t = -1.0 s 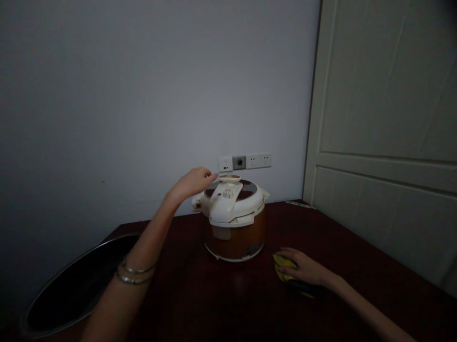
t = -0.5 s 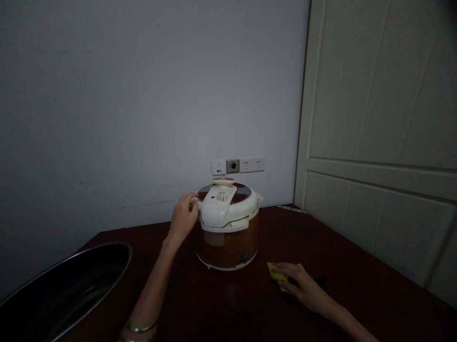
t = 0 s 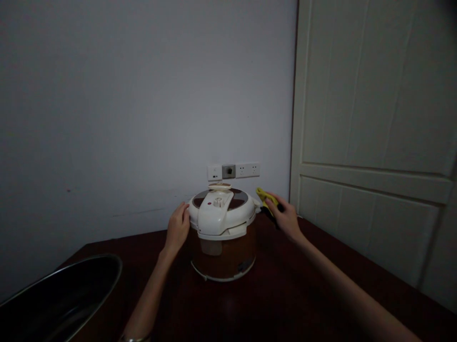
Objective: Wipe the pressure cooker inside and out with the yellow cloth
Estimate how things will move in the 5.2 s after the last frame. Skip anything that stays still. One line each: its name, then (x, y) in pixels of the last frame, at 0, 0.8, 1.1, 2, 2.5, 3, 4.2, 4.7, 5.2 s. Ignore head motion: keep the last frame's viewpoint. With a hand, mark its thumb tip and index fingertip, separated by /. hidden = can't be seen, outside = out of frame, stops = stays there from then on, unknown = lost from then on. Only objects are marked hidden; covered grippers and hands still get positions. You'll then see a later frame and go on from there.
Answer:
yellow cloth with black trim: (267, 200) (240, 209) (239, 194) (242, 192) (236, 209) (237, 189) hidden (240, 202) (242, 196)
left hand: (187, 210)/(191, 206) (190, 210)/(191, 200) (193, 209)/(194, 201) (192, 209)/(194, 201) (191, 209)/(193, 201) (191, 209)/(193, 201) (180, 209)/(181, 206) stops
right hand: (267, 200)/(263, 194) (235, 209)/(232, 200) (235, 191)/(233, 192) (241, 187)/(239, 189) (234, 209)/(229, 201) (233, 187)/(234, 190) unknown

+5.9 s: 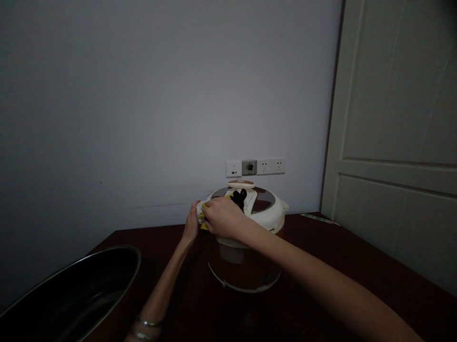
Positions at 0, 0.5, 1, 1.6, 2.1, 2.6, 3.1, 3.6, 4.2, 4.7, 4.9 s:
yellow cloth with black trim: (220, 207) (231, 225) (237, 229) (258, 194) (263, 196) (261, 194) (262, 197) (260, 197) (244, 215) (214, 202) (194, 173)
left hand: (193, 204)/(201, 202) (196, 205)/(202, 202) (195, 206)/(197, 199) (230, 221)/(232, 212) (228, 221)/(233, 208) (227, 222)/(233, 208) (227, 222)/(233, 208) (227, 221)/(233, 209) (228, 204)/(240, 212) (198, 183)/(201, 189) (196, 174)/(196, 177)
right hand: (206, 219)/(207, 215) (226, 240)/(211, 226) (231, 243)/(217, 232) (254, 190)/(250, 188) (258, 194)/(250, 192) (256, 193)/(249, 192) (255, 195)/(248, 193) (255, 192)/(250, 192) (245, 225)/(232, 207) (285, 203)/(272, 187) (290, 186)/(282, 178)

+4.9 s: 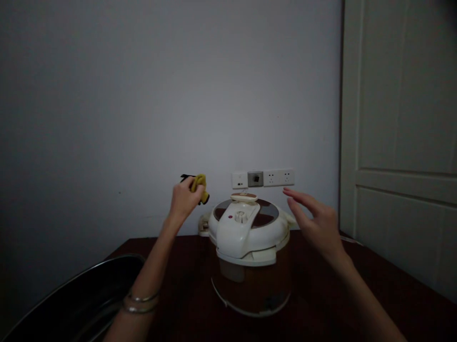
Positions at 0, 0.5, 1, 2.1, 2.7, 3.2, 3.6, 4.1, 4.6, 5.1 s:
yellow cloth with black trim: (198, 186) (223, 198) (228, 197) (213, 222) (214, 220) (214, 190) (245, 194) (243, 197) (248, 196) (236, 194)
left hand: (199, 187)/(200, 189) (225, 201)/(227, 204) (231, 203)/(226, 211) (217, 241)/(229, 225) (223, 239)/(229, 217) (215, 185)/(219, 189) (246, 190)/(255, 193) (249, 199)/(256, 191) (261, 194)/(249, 202) (249, 181)/(247, 194)
right hand: (289, 201)/(282, 191) (275, 205)/(269, 206) stops

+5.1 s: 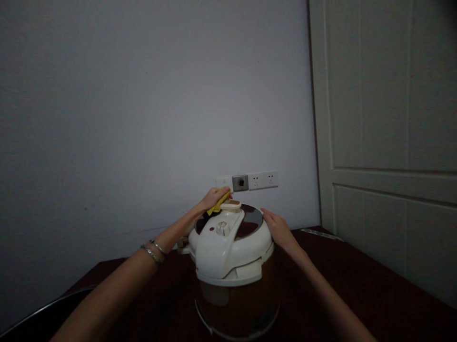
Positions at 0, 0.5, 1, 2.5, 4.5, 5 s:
yellow cloth with black trim: (219, 202) (225, 202) (230, 201) (231, 197) (233, 204) (232, 197)
left hand: (232, 188)/(232, 201) (249, 203)/(245, 209) (244, 186)/(239, 197) (220, 211)/(222, 202) (219, 215)/(226, 209) (218, 215)/(226, 207)
right hand: (263, 212)/(254, 210) (265, 213)/(256, 210) (264, 213)/(256, 211) (225, 198)/(222, 197) (230, 209)/(224, 208) (225, 197)/(223, 198)

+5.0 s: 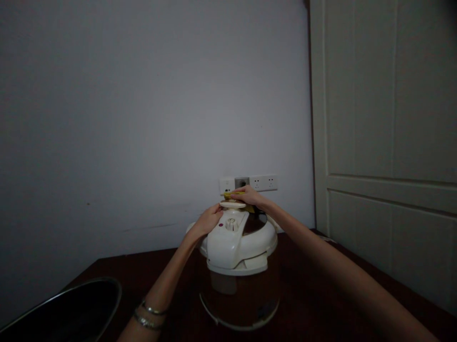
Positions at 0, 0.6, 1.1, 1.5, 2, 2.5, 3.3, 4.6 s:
yellow cloth with black trim: (237, 197) (250, 204) (244, 219) (246, 218) (246, 220) (247, 215) (248, 220) (254, 212)
right hand: (231, 196)/(228, 197) (248, 203)/(246, 205) (250, 226)/(242, 230) (254, 223)/(242, 226) (252, 223)/(244, 227) (254, 218)/(247, 220) (257, 223)/(246, 224) (259, 211)/(246, 210)

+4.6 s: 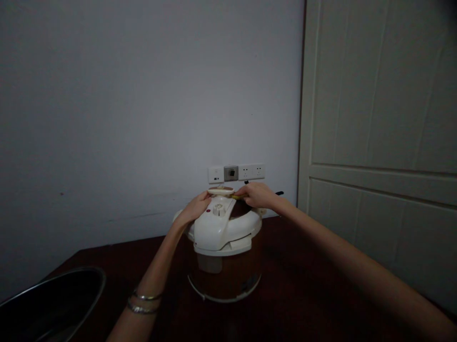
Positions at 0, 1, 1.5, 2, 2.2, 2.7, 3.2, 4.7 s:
yellow cloth with black trim: (241, 199) (232, 199) (233, 200) (223, 202) (226, 202) (224, 203) (228, 209) (216, 213)
left hand: (213, 200)/(218, 194) (213, 230)/(209, 199) (213, 232)/(206, 202) (215, 233)/(209, 203) (215, 232)/(209, 201) (217, 231)/(210, 203) (204, 219)/(206, 203) (183, 197)/(187, 192)
right hand: (246, 198)/(234, 197) (241, 205)/(226, 207) (227, 200)/(215, 198) (234, 209)/(212, 209) (236, 210)/(215, 209) (223, 206)/(212, 205) (228, 214)/(219, 210) (219, 218)/(207, 214)

